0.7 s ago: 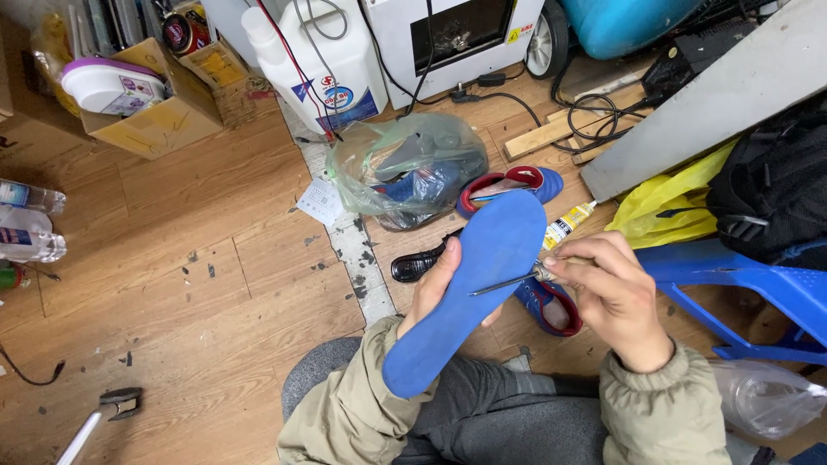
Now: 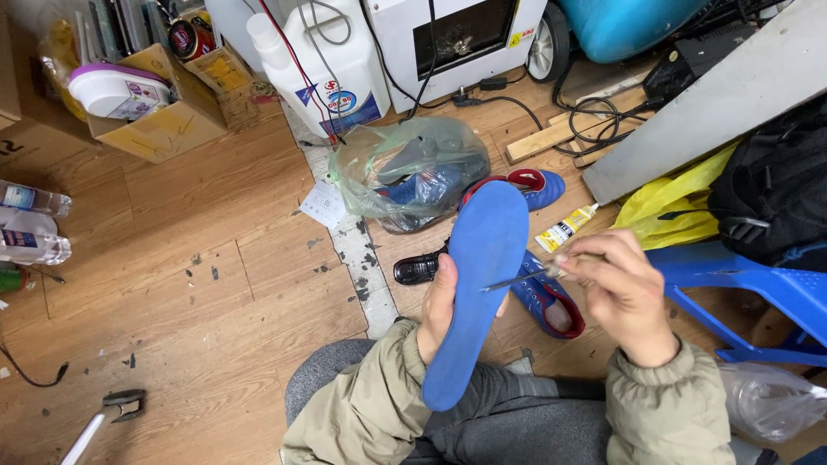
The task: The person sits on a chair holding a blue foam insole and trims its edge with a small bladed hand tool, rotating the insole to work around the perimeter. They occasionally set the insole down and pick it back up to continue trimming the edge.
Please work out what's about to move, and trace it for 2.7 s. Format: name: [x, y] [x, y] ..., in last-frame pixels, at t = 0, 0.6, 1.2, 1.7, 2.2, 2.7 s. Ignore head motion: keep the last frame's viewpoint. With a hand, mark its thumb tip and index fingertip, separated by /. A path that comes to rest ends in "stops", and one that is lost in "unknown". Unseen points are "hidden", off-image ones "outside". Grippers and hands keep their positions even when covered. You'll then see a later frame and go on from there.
blue foam insole: [477, 292] [483, 297] [488, 307] [492, 308] [486, 309] [483, 311]
thin metal hand tool: [526, 276] [528, 273] [566, 251] [558, 265] stops
left hand: [438, 253]/[506, 267] [439, 264]/[511, 274] [463, 261]/[517, 303] [465, 262]/[520, 299] [467, 258]/[517, 302] [466, 258]/[513, 292]
right hand: [578, 269]/[560, 256] [581, 265]/[567, 256] [614, 241]/[605, 228] [623, 256]/[599, 240] [630, 260]/[605, 240] [619, 258]/[604, 244]

